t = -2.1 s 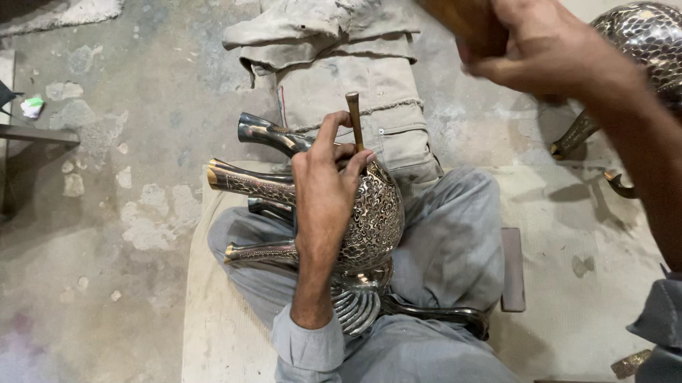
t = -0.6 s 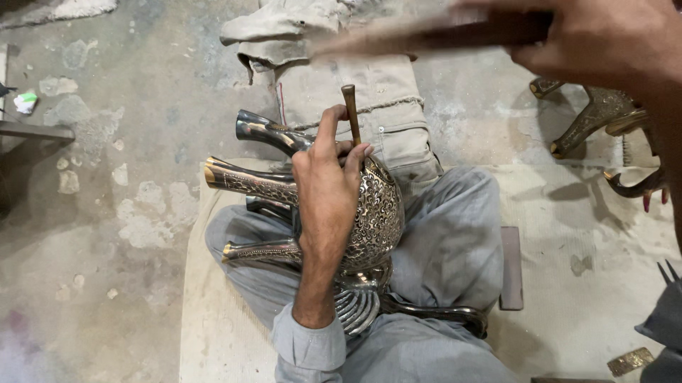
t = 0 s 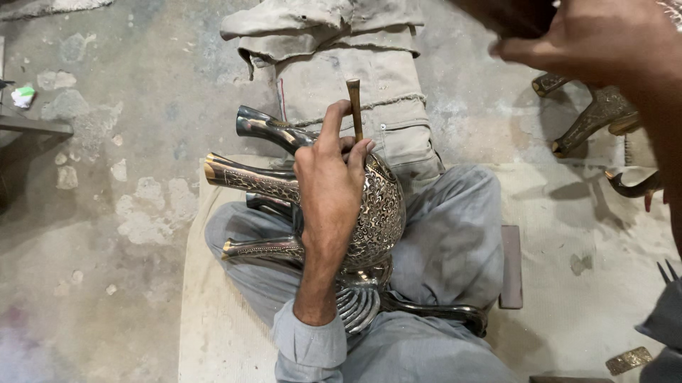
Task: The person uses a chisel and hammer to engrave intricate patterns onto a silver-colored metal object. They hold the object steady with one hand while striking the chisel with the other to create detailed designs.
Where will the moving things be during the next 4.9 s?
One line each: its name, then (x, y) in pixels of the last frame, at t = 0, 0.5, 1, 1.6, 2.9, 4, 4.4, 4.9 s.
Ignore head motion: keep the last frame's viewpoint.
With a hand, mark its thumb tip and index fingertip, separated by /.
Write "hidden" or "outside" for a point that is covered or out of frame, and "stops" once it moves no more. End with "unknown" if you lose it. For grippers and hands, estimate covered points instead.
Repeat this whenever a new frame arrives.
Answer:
small metal chisel: (356, 111) (359, 110) (359, 111) (357, 113) (364, 135) (348, 132) stops
flat wooden mallet stick: (509, 15) (505, 15) (476, 21) (437, 58) (491, 88) (412, 57) (425, 89) (504, 7)
left hand: (370, 141)/(351, 106) (370, 142)/(352, 104) (371, 142)/(353, 104) (368, 142)/(349, 104) (365, 167)/(355, 122) (359, 160)/(344, 124) (359, 165)/(341, 125) (356, 165)/(340, 128)
right hand: (504, 59)/(511, 1) (504, 58)/(513, 16) (498, 68)/(495, 16) (512, 77)/(482, 29) (498, 152)/(503, 121) (498, 65)/(447, 20) (499, 85)/(447, 61) (489, 47)/outside

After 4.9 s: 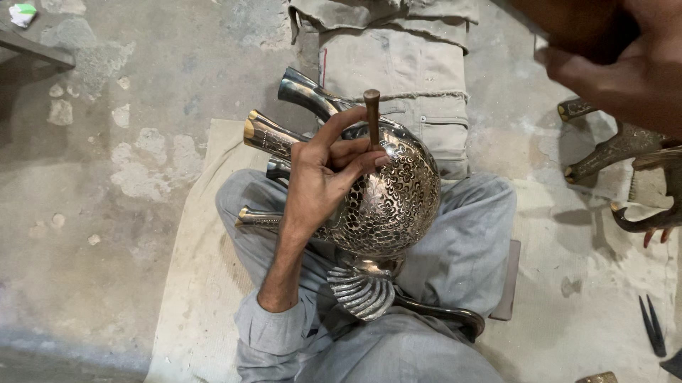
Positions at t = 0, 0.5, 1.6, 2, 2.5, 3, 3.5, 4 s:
small metal chisel: (373, 120) (374, 118) (379, 116) (379, 118) (396, 120) (396, 123) (400, 120) (396, 117)
flat wooden mallet stick: (565, 21) (559, 27) (531, 42) (490, 29) (470, 109) (475, 85) (568, 95) (544, 78)
left hand: (378, 154)/(369, 113) (379, 154)/(369, 109) (382, 153)/(371, 107) (383, 156)/(372, 110) (379, 153)/(389, 102) stops
right hand: (538, 59)/(541, 6) (543, 71)/(545, 20) (541, 84)/(514, 32) (551, 86)/(542, 32) (536, 138)/(508, 101) (555, 108)/(563, 56) (542, 122)/(540, 61) (549, 119)/(560, 65)

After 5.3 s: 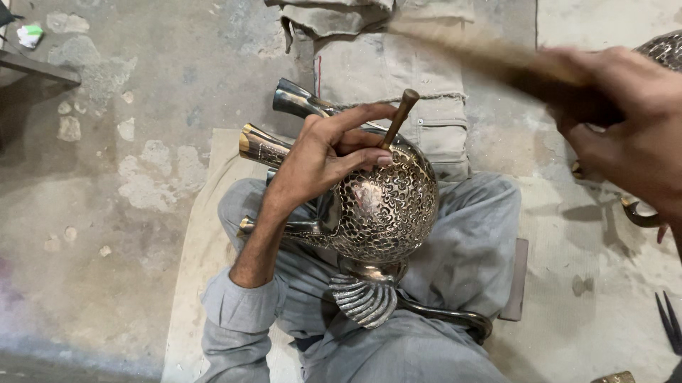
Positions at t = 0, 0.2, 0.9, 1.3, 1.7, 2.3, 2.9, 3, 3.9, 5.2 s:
small metal chisel: (399, 119) (399, 120) (401, 121) (399, 123) (397, 124) (370, 105) (372, 107) (373, 107) (367, 104) (373, 101)
flat wooden mallet stick: (506, 66) (491, 92) (583, 70) (495, 84) (488, 98) (466, 107) (462, 54) (504, 11) (476, 44) (474, 50)
left hand: (383, 154)/(393, 104) (384, 155)/(393, 104) (384, 157)/(393, 104) (384, 158)/(395, 106) (379, 153)/(388, 107) (373, 142)/(367, 97) (372, 144)/(367, 103) (373, 145)/(365, 103) (372, 141)/(363, 97) (373, 139)/(367, 94)
right hand: (553, 116)/(551, 65) (552, 115)/(551, 64) (547, 119)/(557, 66) (554, 114)/(549, 66) (551, 132)/(546, 83) (536, 114)/(501, 89) (537, 72)/(513, 19) (535, 62)/outside (540, 68)/(529, 7) (542, 75)/(527, 27)

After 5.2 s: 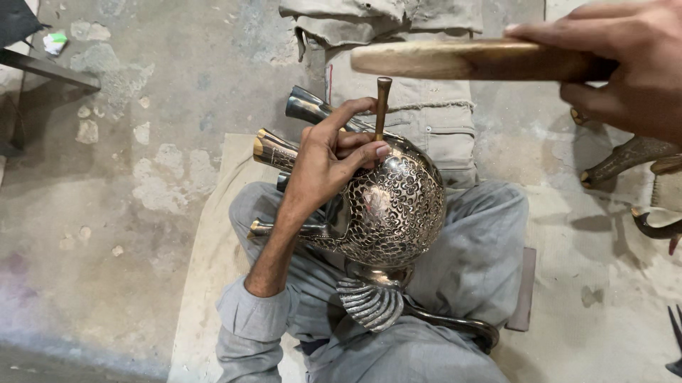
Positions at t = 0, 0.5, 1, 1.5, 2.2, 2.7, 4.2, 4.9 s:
small metal chisel: (382, 109) (383, 109) (383, 111) (385, 118) (400, 109) (392, 104) (397, 103) (400, 104)
flat wooden mallet stick: (482, 61) (482, 63) (478, 67) (486, 81) (540, 53) (499, 78) (550, 47) (501, 71)
left hand: (381, 145)/(376, 102) (382, 146)/(377, 103) (381, 148)/(377, 107) (382, 152)/(381, 111) (389, 144)/(398, 98) (387, 141)/(392, 99) (390, 142)/(395, 98) (392, 143)/(398, 95)
right hand: (550, 85)/(534, 39) (550, 84)/(524, 29) (549, 88)/(527, 34) (556, 102)/(541, 47) (538, 107)/(540, 57) (553, 119)/(535, 63) (555, 97)/(561, 34) (560, 112)/(541, 53)

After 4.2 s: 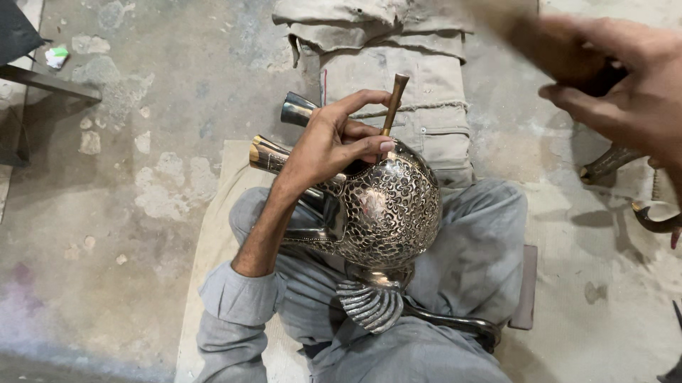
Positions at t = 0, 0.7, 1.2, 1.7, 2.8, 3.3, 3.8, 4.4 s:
small metal chisel: (393, 105) (396, 106) (394, 109) (397, 112) (416, 138) (416, 141) (410, 138) (409, 133)
flat wooden mallet stick: (543, 45) (496, 70) (495, 80) (501, 71) (477, 145) (555, 140) (597, 105) (490, 137)
left hand: (387, 144)/(391, 100) (390, 145)/(394, 97) (386, 148)/(391, 101) (388, 150)/(391, 100) (391, 171)/(420, 129) (389, 171)/(420, 130) (387, 172)/(410, 128) (388, 164)/(413, 121)
right hand: (550, 94)/(553, 32) (556, 109)/(534, 51) (561, 108)/(533, 56) (563, 106)/(560, 45) (504, 189)/(509, 144) (536, 159)/(554, 112) (533, 158)/(541, 119) (526, 182)/(524, 130)

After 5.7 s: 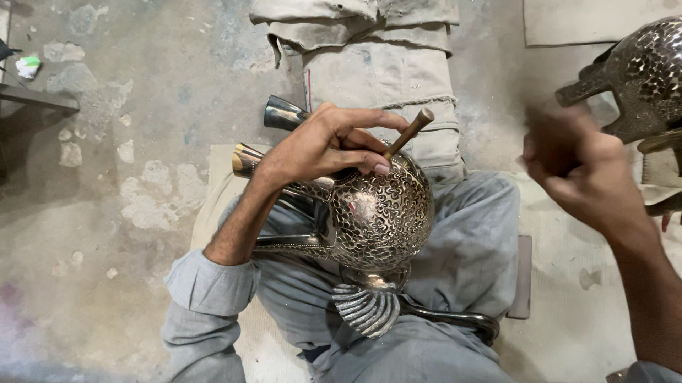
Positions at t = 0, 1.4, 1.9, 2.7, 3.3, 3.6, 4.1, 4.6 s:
small metal chisel: (408, 134) (413, 137) (412, 138) (393, 117) (413, 134) (415, 135) (410, 132) (409, 126)
flat wooden mallet stick: (552, 133) (551, 114) (551, 120) (496, 121) (543, 95) (572, 121) (495, 111) (512, 109)
left hand: (385, 168)/(408, 120) (387, 170)/(412, 123) (386, 172)/(412, 125) (384, 151)/(398, 106) (382, 167)/(418, 122) (385, 168)/(417, 125) (387, 167)/(413, 125) (385, 161)/(411, 118)
right hand: (525, 153)/(534, 122) (525, 150)/(546, 120) (523, 150)/(537, 123) (517, 171)/(526, 133) (516, 165)/(544, 126) (528, 155)/(559, 111) (518, 159)/(530, 129) (507, 176)/(530, 133)

